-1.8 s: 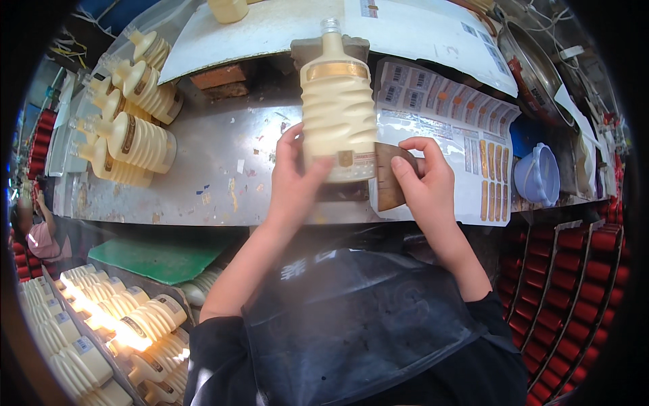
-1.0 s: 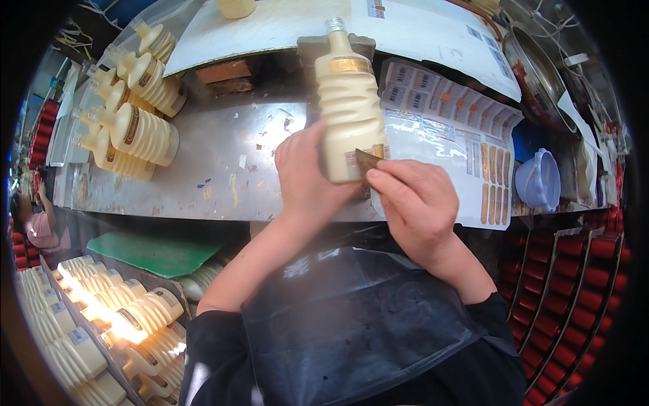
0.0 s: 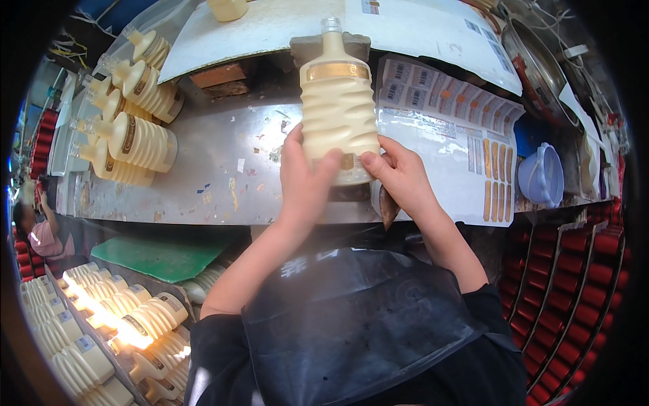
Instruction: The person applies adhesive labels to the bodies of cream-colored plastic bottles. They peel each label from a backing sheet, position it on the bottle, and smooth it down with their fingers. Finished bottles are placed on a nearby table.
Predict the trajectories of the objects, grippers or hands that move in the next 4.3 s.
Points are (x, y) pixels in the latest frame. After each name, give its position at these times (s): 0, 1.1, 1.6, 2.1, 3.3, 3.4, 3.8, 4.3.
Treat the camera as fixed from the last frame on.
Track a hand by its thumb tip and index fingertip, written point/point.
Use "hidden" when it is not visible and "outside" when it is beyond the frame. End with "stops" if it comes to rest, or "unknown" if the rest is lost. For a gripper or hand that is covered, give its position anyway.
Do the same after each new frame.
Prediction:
brown flat scraper: (388, 204) (382, 209) (383, 209) (389, 207) (379, 214) (379, 213) (377, 161) (389, 172)
left hand: (335, 151)/(307, 125) (346, 156)/(298, 119) (335, 154)/(297, 120) (336, 155)/(296, 121) (344, 155)/(297, 120) (344, 155)/(297, 120) (335, 155)/(298, 121) (333, 185)/(300, 138)
right hand: (362, 157)/(363, 145) (364, 150)/(360, 146) (356, 154)/(362, 146) (368, 149)/(362, 147) (369, 156)/(359, 145) (370, 153)/(360, 145) (387, 154)/(386, 139) (389, 186)/(393, 175)

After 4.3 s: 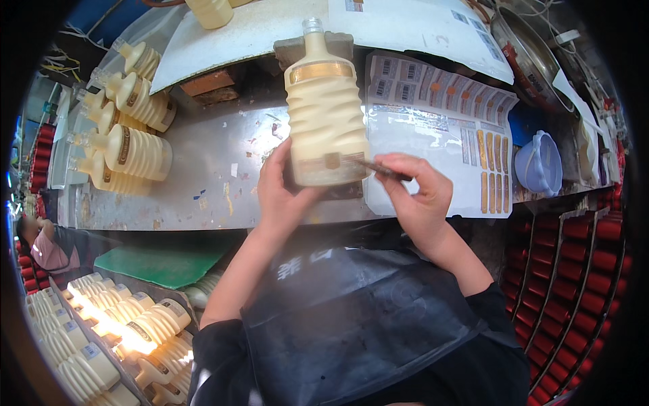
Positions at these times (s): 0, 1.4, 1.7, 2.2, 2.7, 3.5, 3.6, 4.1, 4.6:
brown flat scraper: (379, 168) (345, 184) (377, 180) (382, 178) (385, 175) (384, 178) (375, 191) (351, 185) (381, 164)
left hand: (325, 185)/(290, 140) (315, 168)/(287, 136) (304, 160)/(289, 136) (303, 159)/(292, 135) (331, 187)/(298, 142) (324, 186)/(293, 143) (323, 185)/(291, 143) (320, 185)/(296, 147) (306, 156)/(271, 107)
right hand: (381, 183)/(383, 172) (356, 175)/(364, 159) (379, 168)/(385, 156) (385, 165)/(389, 159) (388, 163)/(391, 149) (384, 167)/(385, 157) (379, 170)/(379, 160) (353, 178)/(350, 158) (385, 148)/(383, 134)

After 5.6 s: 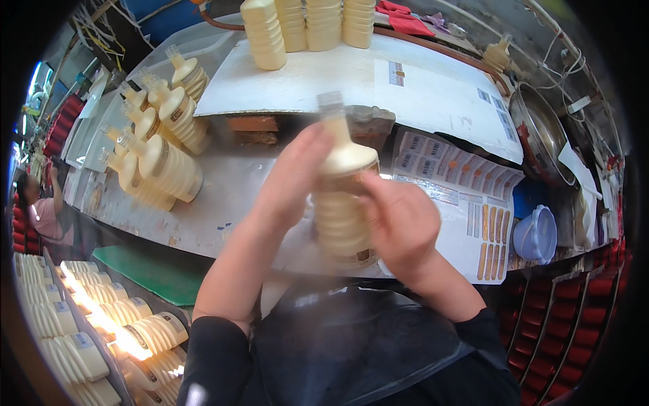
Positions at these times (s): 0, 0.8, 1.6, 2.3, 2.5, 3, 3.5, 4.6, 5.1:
cream ribbed bottle: (345, 201) (301, 220) (189, 160) (212, 154) stops
cream ribbed bottle: (264, 33) (264, 33) (264, 33) (265, 33) (273, 41) (351, 166) (348, 180) (335, 186) (336, 178)
brown flat scraper: hidden (415, 190) (434, 191) (428, 193) (434, 203) (389, 223) (512, 175) hidden (504, 207)
left hand: (323, 126)/(342, 126) (339, 293)/(349, 300) (182, 122)/(154, 118) outside outside (349, 137)/(326, 116) (353, 192)/(326, 158) (337, 201)/(314, 162) (328, 185)/(315, 156)
right hand: (368, 201)/(364, 177) (424, 186)/(421, 165) (441, 185)/(437, 170) (439, 191)/(430, 171) (430, 180)/(418, 177) (358, 184)/(368, 161) (514, 142)/(509, 144) (553, 125)/(551, 135) (485, 172)/(482, 173)

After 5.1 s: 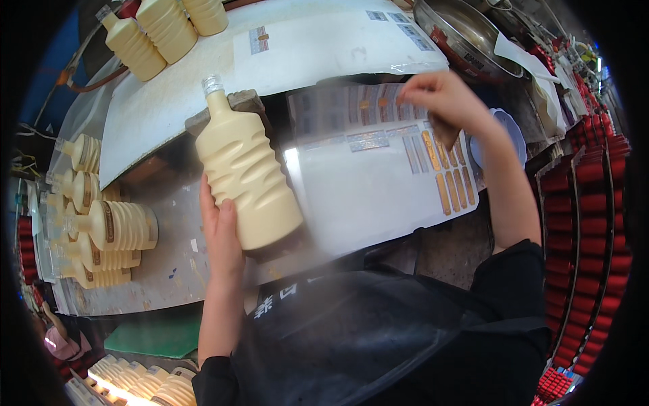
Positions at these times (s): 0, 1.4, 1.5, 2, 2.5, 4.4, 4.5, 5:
brown flat scraper: (444, 130) (426, 225) (430, 226) (440, 254) hidden (275, 136) (275, 137) (314, 170)
gold label strip: (443, 194) (443, 194) (443, 194) (443, 194) (443, 194) (226, 146) (225, 146) (220, 143)
left hand: (227, 199)/(210, 172) (222, 194)/(214, 171) (224, 195)/(215, 169) (221, 195)/(216, 169) (222, 195)/(213, 171) (228, 141)/(214, 124) (226, 141)/(214, 127) (217, 147)/(210, 147)
right hand: (406, 100)/(403, 102) (428, 190)/(425, 178) (435, 190)/(432, 178) (446, 220)/(448, 210) (445, 203)/(441, 218) (220, 119)/(161, 111) (218, 119)/(165, 105) (258, 124)/(265, 132)

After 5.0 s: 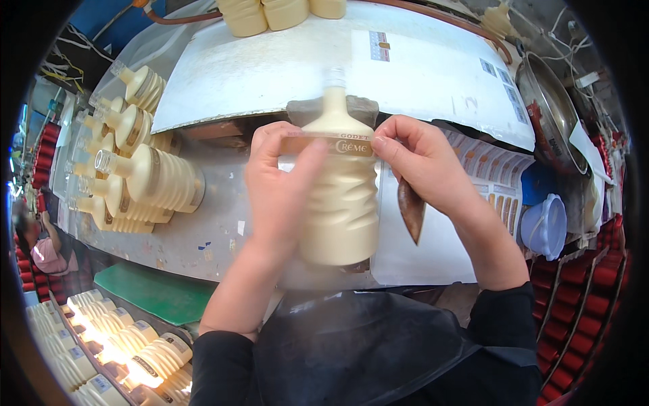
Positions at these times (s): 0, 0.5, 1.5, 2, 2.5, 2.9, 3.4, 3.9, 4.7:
brown flat scraper: (411, 208) (389, 206) (385, 207) (390, 201) (384, 207) (383, 208) (385, 206) (374, 154) (386, 194)
left hand: (321, 145)/(309, 140) (322, 149)/(305, 141) (334, 137)/(310, 126) (332, 135)/(308, 125) (328, 134)/(305, 122) (327, 134)/(307, 123) (332, 135)/(309, 126) (331, 135)/(311, 126) (305, 131)/(320, 126)
right hand: (372, 139)/(373, 149) (372, 139)/(373, 140) (362, 135)/(358, 129) (371, 128)/(359, 128) (360, 135)/(355, 131) (361, 134)/(357, 131) (372, 128)/(359, 132) (378, 145)/(379, 119) (363, 139)/(365, 132)

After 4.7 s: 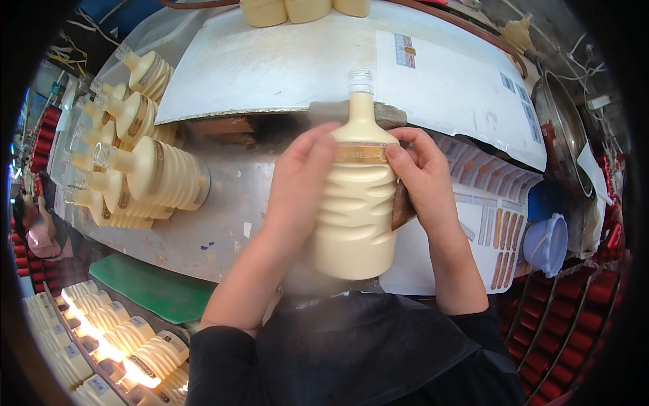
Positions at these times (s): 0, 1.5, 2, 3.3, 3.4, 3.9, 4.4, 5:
cream ribbed bottle: (357, 201) (358, 203) (355, 201) (358, 201) (359, 201) (361, 199) (355, 225) (352, 201)
brown flat scraper: (403, 206) (381, 155) (349, 162) (393, 121) (372, 111) (393, 114) (318, 106) (433, 99)
left hand: (326, 135)/(340, 130) (326, 135)/(346, 134) (305, 127)/(355, 128) (369, 193)/(339, 136) (378, 192)/(341, 137) (375, 191)/(339, 136) (368, 187)/(334, 134) (345, 217)/(310, 144)
right hand: (385, 148)/(385, 140) (398, 153)/(403, 127) (374, 183)/(367, 171) (405, 120)/(412, 90) (383, 118)/(388, 81) (397, 121)/(403, 87) (339, 120)/(335, 91) (447, 91)/(442, 73)

